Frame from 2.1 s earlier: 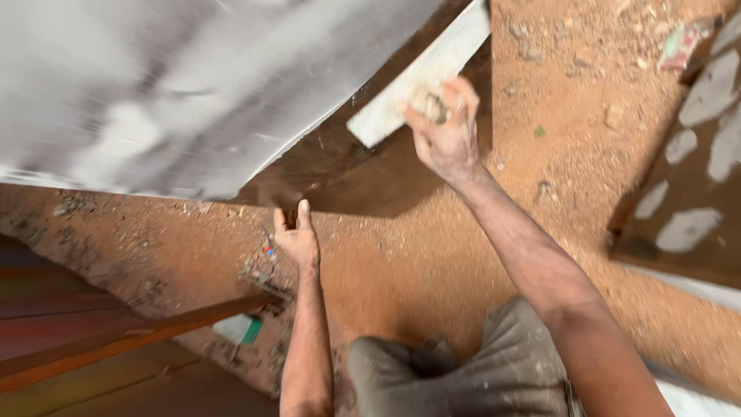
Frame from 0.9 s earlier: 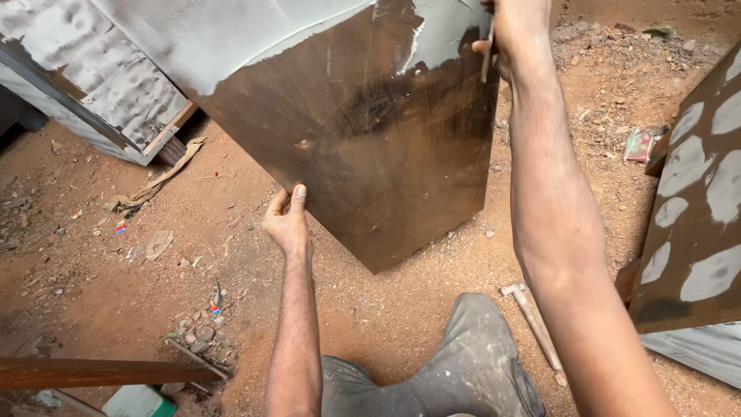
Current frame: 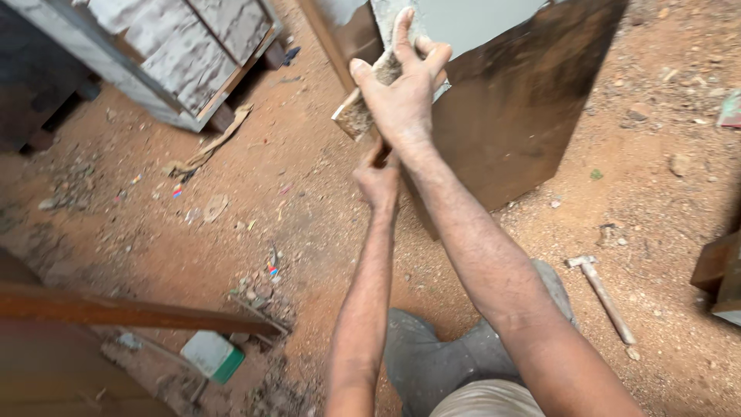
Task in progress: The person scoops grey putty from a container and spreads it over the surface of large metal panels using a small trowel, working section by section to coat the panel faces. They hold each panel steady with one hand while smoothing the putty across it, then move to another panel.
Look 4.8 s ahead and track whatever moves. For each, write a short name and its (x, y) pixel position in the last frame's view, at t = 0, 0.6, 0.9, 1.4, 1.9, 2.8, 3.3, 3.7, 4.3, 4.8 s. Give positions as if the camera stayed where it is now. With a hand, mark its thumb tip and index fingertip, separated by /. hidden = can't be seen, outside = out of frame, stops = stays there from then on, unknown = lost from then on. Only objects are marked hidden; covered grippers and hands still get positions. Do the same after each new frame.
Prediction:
small putty trowel with wide blade and flat wooden handle: (391, 67) (392, 151) (529, 117) (421, 41) (408, 42) outside (571, 33) (544, 91) (610, 22) (515, 59)
left hand: (399, 150)/(385, 139) (399, 143)/(383, 132) (395, 140)/(380, 133) (352, 119)/(373, 122) (360, 123)/(375, 124) (341, 144)/(365, 148) (339, 136)/(356, 135) (335, 147)/(338, 142) (366, 162)/(374, 161) (368, 163)/(374, 164)
right hand: (353, 72)/(406, 14) (396, 148)/(390, 116) (525, 100)/(523, 83) (449, 75)/(417, 72) (432, 71)/(427, 59) outside (566, 69)/(548, 53) (529, 129)/(521, 92) (589, 49)/(604, 11) (491, 71)/(524, 34)

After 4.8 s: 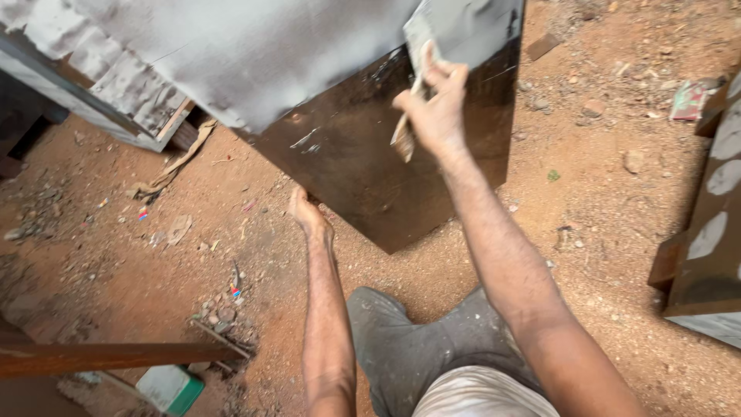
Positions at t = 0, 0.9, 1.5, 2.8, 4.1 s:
small putty trowel with wide blade and flat wooden handle: (420, 75) (247, 175) (433, 132) (458, 32) outside
left hand: (301, 185)/(307, 186) (293, 181)/(308, 181) (294, 164)/(313, 182) (291, 168)/(316, 175) (374, 203)/(353, 193)
right hand: (396, 90)/(428, 50) (220, 202)/(246, 153) (435, 162)/(434, 127) (470, 75)/(449, 73) outside

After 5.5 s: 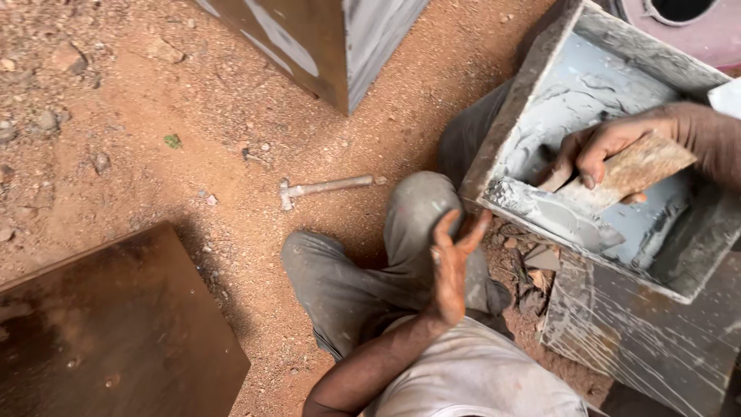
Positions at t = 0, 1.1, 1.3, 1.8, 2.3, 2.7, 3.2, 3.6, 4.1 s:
small putty trowel with wide blade and flat wooden handle: (585, 199) (27, 304) outside (3, 368) outside outside outside outside (137, 377)
left hand: (432, 248)/(459, 208) outside outside outside outside outside outside outside outside
right hand: (613, 173)/(590, 172) (108, 298)/(52, 344) (21, 359)/(5, 388) (53, 370)/outside (3, 305)/outside outside outside outside (163, 393)/(123, 370)

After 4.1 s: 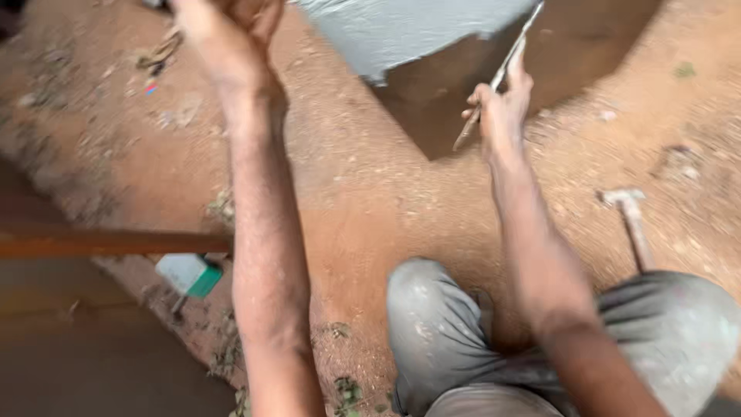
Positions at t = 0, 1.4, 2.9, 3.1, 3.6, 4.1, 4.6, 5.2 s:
small putty trowel with wide blade and flat wooden handle: (504, 70) (347, 108) (651, 1) (611, 12) (443, 88) (386, 133) (644, 21) outside
left hand: outside (160, 5)/outside (326, 108)/(329, 71) (330, 106)/(329, 72) (330, 104)/(334, 79) (341, 97)/(346, 65) (325, 100)/(335, 52) (329, 92)/(340, 45)
right hand: (480, 95)/(513, 56) (358, 144)/(349, 87) (629, 12)/outside (596, 9)/outside (406, 111)/(451, 66) (366, 150)/(385, 132) (614, 35)/outside (573, 4)/outside

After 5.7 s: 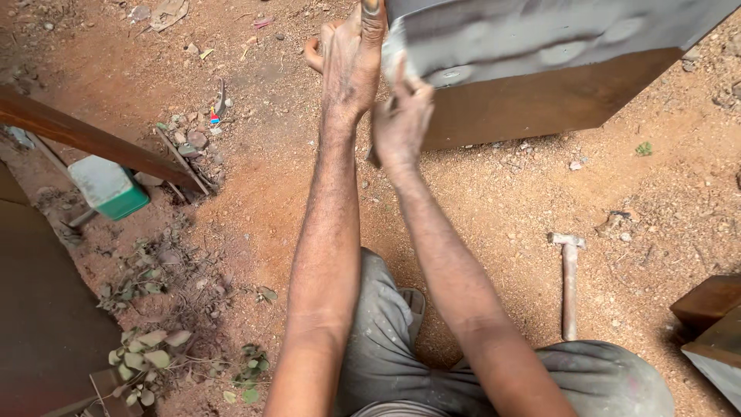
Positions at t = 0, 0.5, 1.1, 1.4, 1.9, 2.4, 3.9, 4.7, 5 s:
small putty trowel with wide blade and flat wooden handle: (395, 67) (587, 119) (604, 93) (506, 109) (394, 119) (450, 168) (385, 125) (537, 136) (538, 130)
left hand: (372, 13)/(386, 18) (324, 33)/(353, 24) (325, 32)/(348, 40) (325, 29)/(355, 24) (336, 46)/(363, 34) (326, 39)/(352, 35) (328, 32)/(347, 29) (338, 55)/(340, 44) (373, 50)/(369, 29)
right hand: (380, 106)/(399, 53) (556, 135)/(600, 107) (578, 102)/(613, 76) (484, 108)/(512, 90) (366, 110)/(415, 106) (434, 168)/(472, 155) (363, 143)/(384, 113) (518, 154)/(537, 127) (511, 144)/(538, 122)

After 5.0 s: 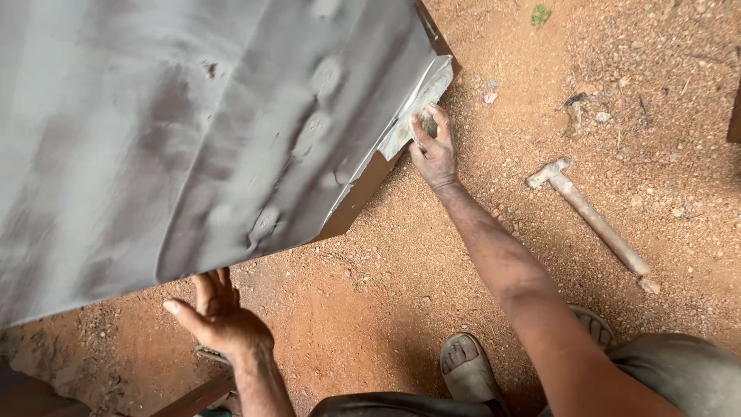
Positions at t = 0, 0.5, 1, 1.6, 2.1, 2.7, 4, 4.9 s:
small putty trowel with wide blade and flat wooden handle: (419, 110) (422, 123) (416, 114) (439, 83) (414, 121) (358, 206) (331, 244) (444, 97)
left hand: (164, 305)/(177, 250) (167, 313)/(184, 260) (161, 311)/(177, 253) (153, 310)/(180, 261) (160, 310)/(168, 262) (163, 319)/(194, 263) (199, 321)/(198, 267) (169, 303)/(167, 259)
right hand: (414, 137)/(408, 110) (401, 152)/(416, 113) (412, 149)/(415, 113) (429, 115)/(439, 65) (406, 155)/(408, 110) (336, 231)/(354, 190) (311, 261)/(331, 233) (436, 116)/(442, 66)

